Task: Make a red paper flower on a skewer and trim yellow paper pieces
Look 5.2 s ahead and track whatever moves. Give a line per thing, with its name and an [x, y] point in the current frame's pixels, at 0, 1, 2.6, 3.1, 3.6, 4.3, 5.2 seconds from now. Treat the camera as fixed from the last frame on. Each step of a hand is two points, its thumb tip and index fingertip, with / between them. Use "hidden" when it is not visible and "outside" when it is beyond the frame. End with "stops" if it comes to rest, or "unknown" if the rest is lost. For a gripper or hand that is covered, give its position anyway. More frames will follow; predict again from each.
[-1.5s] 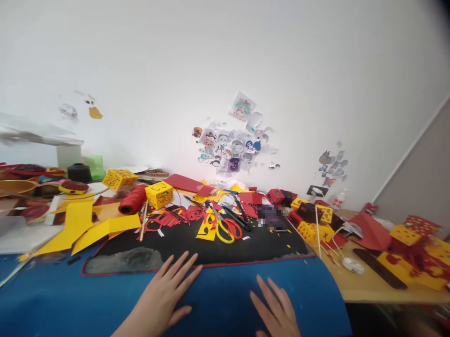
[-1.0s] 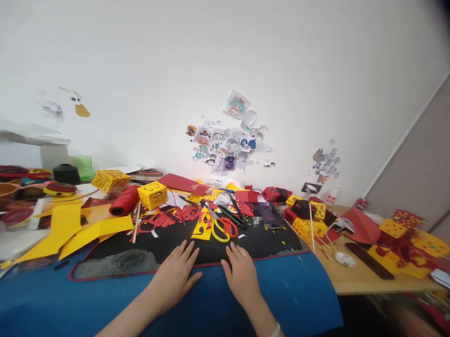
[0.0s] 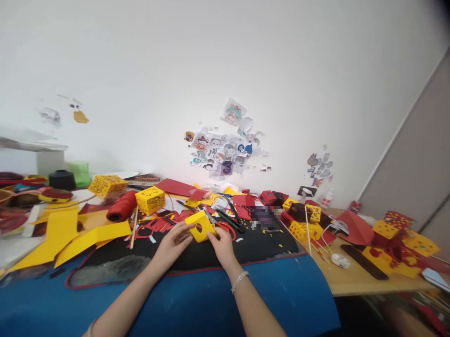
small yellow paper piece with cutouts: [200, 226] [198, 240] [196, 233] [199, 212] [198, 216] [195, 214] [196, 211]
left hand: [191, 233]/[196, 226] [200, 238]/[199, 236] [197, 232]/[192, 237] [203, 212]/[195, 214] unknown
right hand: [209, 231]/[205, 234] [205, 237]/[202, 235] [193, 233]/[192, 233] [197, 211]/[195, 210] [202, 215]/[193, 210] [196, 218]/[201, 224] [200, 209]/[201, 221]

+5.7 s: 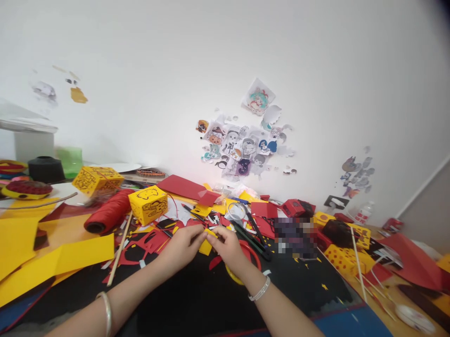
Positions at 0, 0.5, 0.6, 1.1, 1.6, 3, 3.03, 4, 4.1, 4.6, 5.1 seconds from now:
left hand: [208, 233]/[199, 245] [209, 235]/[205, 242] [209, 234]/[204, 242] [205, 228]/[198, 237] [210, 235]/[202, 244] [214, 246]/[213, 232] [214, 247]/[213, 230] [207, 244]/[212, 229] [203, 242]/[211, 230] stops
right hand: [208, 236]/[211, 247] [208, 240]/[213, 252] [208, 239]/[211, 250] [207, 238]/[210, 248] [208, 242]/[220, 251] [217, 229]/[221, 242] [217, 228]/[221, 242] [218, 226]/[219, 241] [218, 226]/[219, 241] [216, 227]/[220, 242] [209, 233]/[210, 241]

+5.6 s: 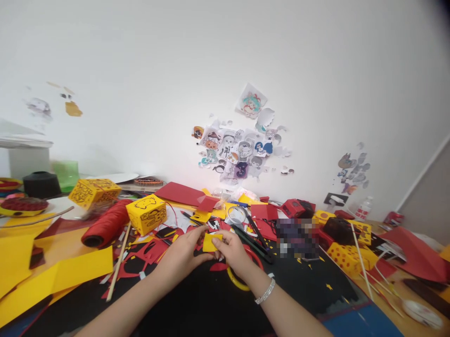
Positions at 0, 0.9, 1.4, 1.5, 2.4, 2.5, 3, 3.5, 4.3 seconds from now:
small yellow paper piece with cutouts: [211, 242] [206, 253] [209, 241] [209, 240] [208, 238] [207, 239] [207, 237] [207, 233] [209, 243]
left hand: [210, 249]/[211, 235] [209, 239]/[199, 251] [212, 247]/[213, 234] [209, 245]/[212, 227] [207, 237]/[210, 230] [207, 237]/[210, 231] [195, 246]/[211, 226] [196, 235]/[205, 229] [205, 237]/[206, 239]
right hand: [211, 239]/[211, 244] [205, 247]/[213, 260] [213, 235]/[215, 247] [212, 236]/[214, 247] [208, 244]/[208, 238] [210, 240]/[209, 241] [218, 230]/[216, 238] [221, 226]/[219, 233] [214, 233]/[215, 238]

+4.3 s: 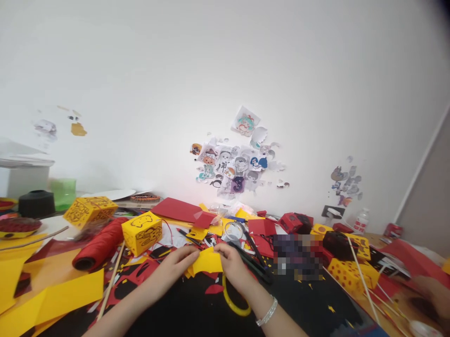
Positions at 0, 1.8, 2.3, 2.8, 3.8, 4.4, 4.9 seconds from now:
long yellow paper strip: hidden hidden [242, 201] [208, 255] [200, 288] [200, 279] [197, 291]
right hand: [211, 251]/[212, 256] [233, 197]/[233, 193] [254, 183]/[250, 184] [225, 237]/[224, 228] [203, 260]/[200, 258] [206, 250]/[204, 241] [206, 258]/[210, 268]

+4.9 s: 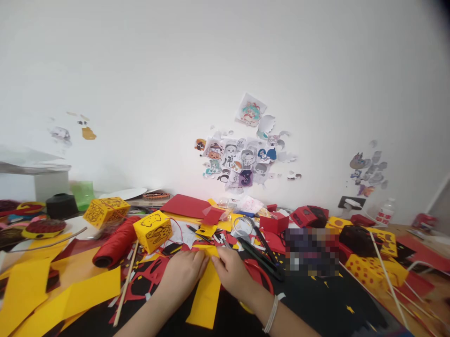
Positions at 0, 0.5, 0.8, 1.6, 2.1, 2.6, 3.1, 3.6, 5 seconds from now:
long yellow paper strip: [206, 288] [200, 296] [203, 295] [212, 285] [218, 260] [217, 246] [210, 241] [214, 236] [195, 285]
left hand: [203, 256]/[200, 264] [204, 259]/[202, 263] [204, 256]/[203, 259] [212, 256]/[208, 265] [189, 243]/[183, 248] [210, 254]/[201, 267] [209, 258]/[201, 260] [182, 234]/[181, 240] [194, 252]/[196, 249]
right hand: [214, 257]/[218, 267] [214, 259]/[213, 272] [214, 258]/[213, 270] [216, 252]/[209, 250] [228, 236]/[224, 234] [223, 237]/[218, 238] [213, 252]/[215, 269] [223, 245]/[225, 259] [207, 284]/[204, 278]

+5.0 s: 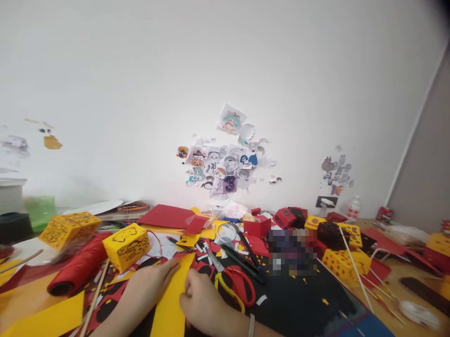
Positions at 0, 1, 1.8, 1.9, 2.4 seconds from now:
long yellow paper strip: [173, 301] [192, 311] [192, 291] [191, 293] [192, 296]
yellow paper scrap with holes: [187, 242] [187, 242] [206, 232] [212, 236] [213, 251]
left hand: [173, 266]/[176, 263] [196, 281]/[198, 287] [182, 293]/[194, 264] [183, 295]/[193, 269] [210, 253]/[208, 256]
right hand: [187, 299]/[184, 293] [215, 253]/[209, 253] [215, 231]/[209, 230] [225, 230]/[224, 226] [225, 233]/[224, 234]

